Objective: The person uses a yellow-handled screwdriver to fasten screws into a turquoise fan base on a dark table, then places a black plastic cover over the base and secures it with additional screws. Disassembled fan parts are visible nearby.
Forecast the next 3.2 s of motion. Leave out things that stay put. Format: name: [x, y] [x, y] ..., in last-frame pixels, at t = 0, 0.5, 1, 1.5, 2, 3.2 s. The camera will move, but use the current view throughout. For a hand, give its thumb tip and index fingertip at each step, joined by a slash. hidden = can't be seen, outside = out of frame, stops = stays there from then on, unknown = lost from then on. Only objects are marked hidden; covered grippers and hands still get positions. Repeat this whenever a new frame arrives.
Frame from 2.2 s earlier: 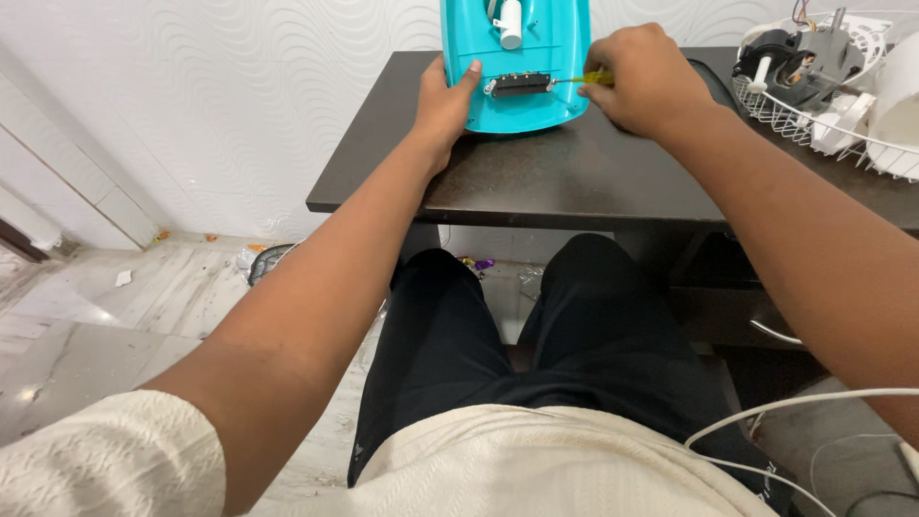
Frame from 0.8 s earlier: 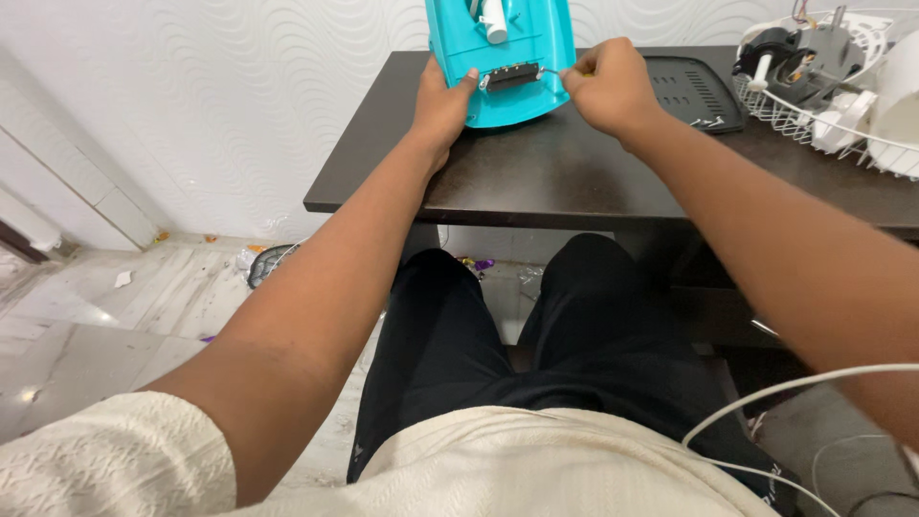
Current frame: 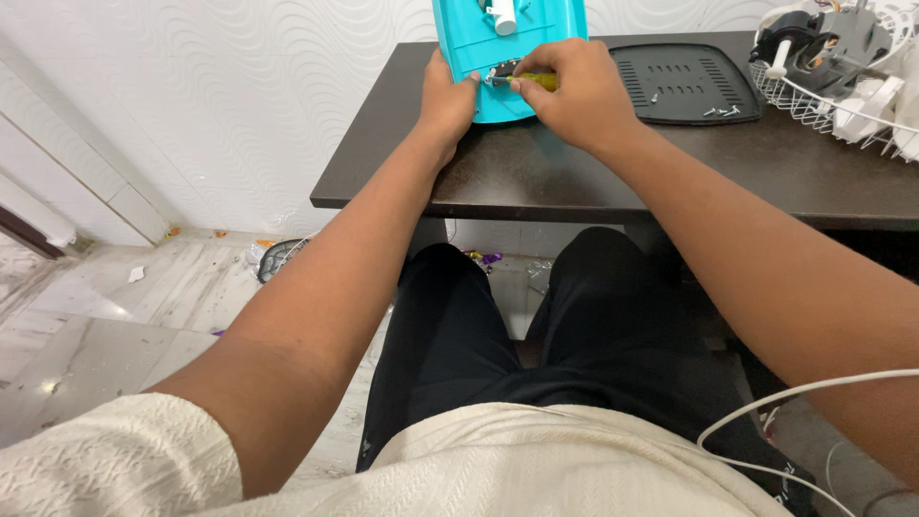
yellow-handled screwdriver: [537, 80] [508, 79] [510, 78] [602, 72] [598, 75] [589, 53]
right hand: [514, 84]/[518, 71] [507, 79]/[517, 87] [511, 75]/[521, 88] [586, 70]/[592, 63] [582, 74]/[586, 67] [578, 62]/[575, 51]

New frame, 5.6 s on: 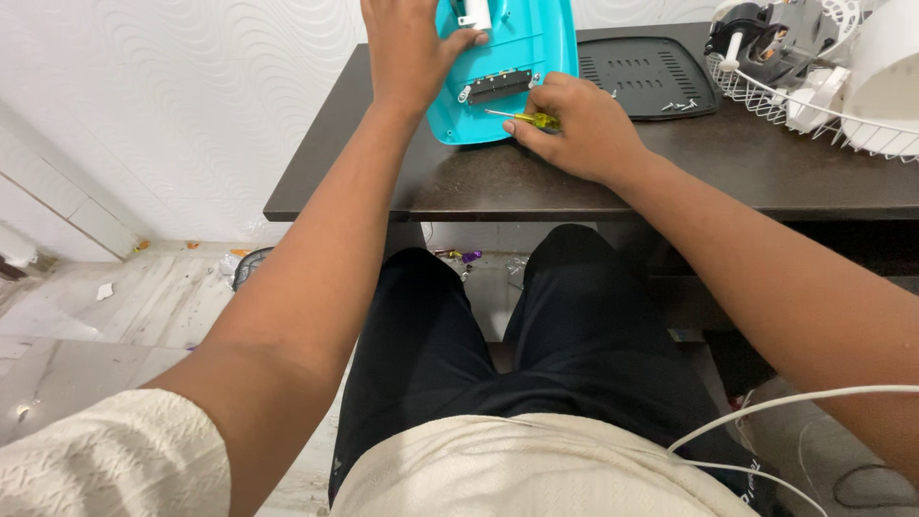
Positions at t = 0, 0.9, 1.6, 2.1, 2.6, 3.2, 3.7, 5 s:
yellow-handled screwdriver: [534, 119] [662, 42] [628, 88] [645, 101] stops
right hand: [511, 131]/[539, 124] [651, 55]/[654, 42] [619, 94]/[626, 81] unknown

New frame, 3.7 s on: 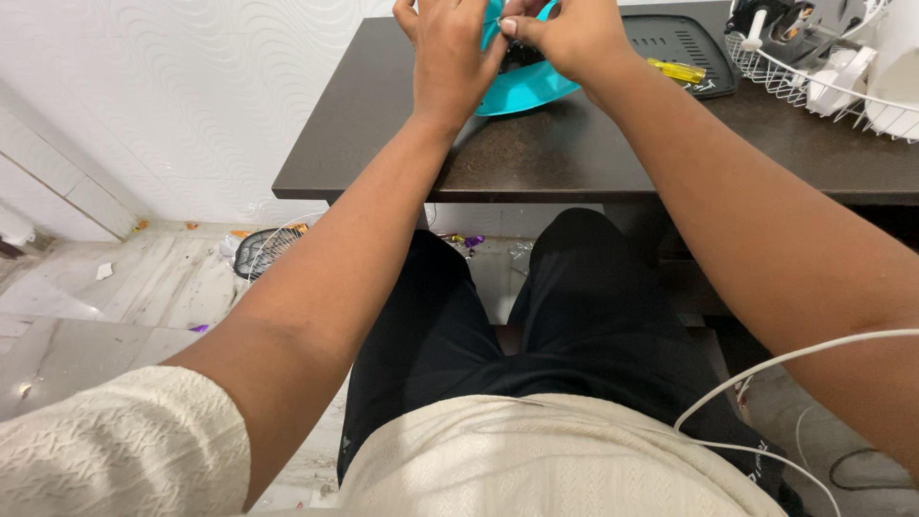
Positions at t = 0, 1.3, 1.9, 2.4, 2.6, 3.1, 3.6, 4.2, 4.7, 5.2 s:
small metal screw: [503, 20] hidden outside outside hidden hidden hidden hidden hidden hidden
left hand: [505, 26]/outside [492, 3]/outside [512, 8]/outside [508, 12]/outside outside [495, 1]/outside [502, 4]/outside [494, 4]/outside outside outside
right hand: [505, 29]/[514, 17] outside outside outside outside outside outside/[515, 1] [513, 21]/[541, 7] unknown

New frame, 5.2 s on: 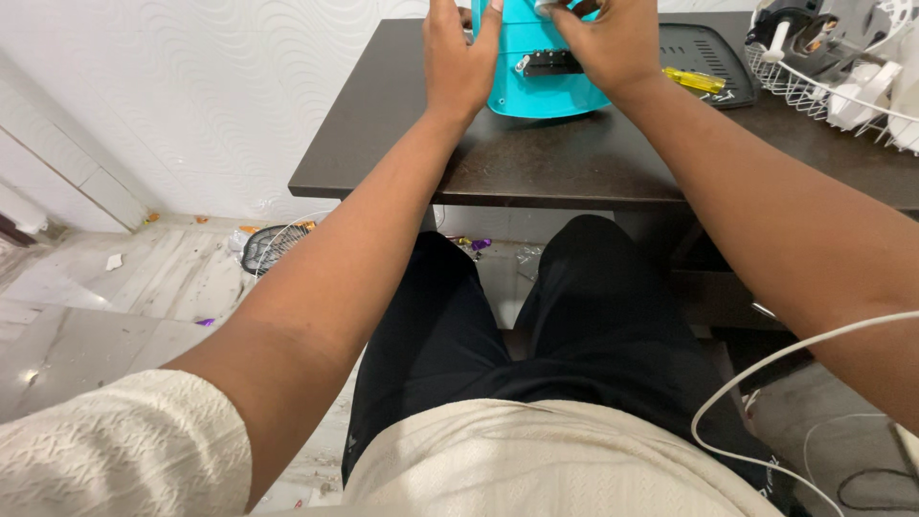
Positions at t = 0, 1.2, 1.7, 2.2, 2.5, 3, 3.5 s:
yellow-handled screwdriver: [689, 79] [689, 79] [689, 79] [689, 79] [689, 79] [689, 79] [651, 51]
small metal screw: hidden outside [527, 3] [522, 0] outside [519, 1] [513, 0]
left hand: [496, 4]/outside [512, 16]/outside [525, 8]/outside [520, 9]/[509, 2] stops
right hand: [547, 13]/outside [556, 9]/[539, 2] [550, 9]/[534, 3] [542, 12]/outside [543, 14]/outside outside [662, 64]/[683, 55]

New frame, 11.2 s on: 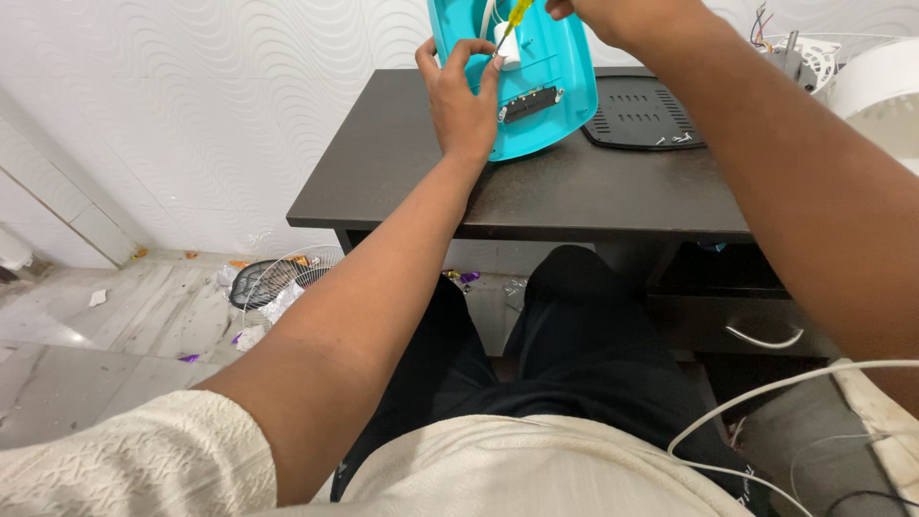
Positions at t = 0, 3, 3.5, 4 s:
yellow-handled screwdriver: [518, 13] [538, 36] [536, 17] [529, 16]
right hand: outside/[573, 16] [562, 10]/[570, 2] [536, 35]/[531, 16] [525, 38]/[527, 21]

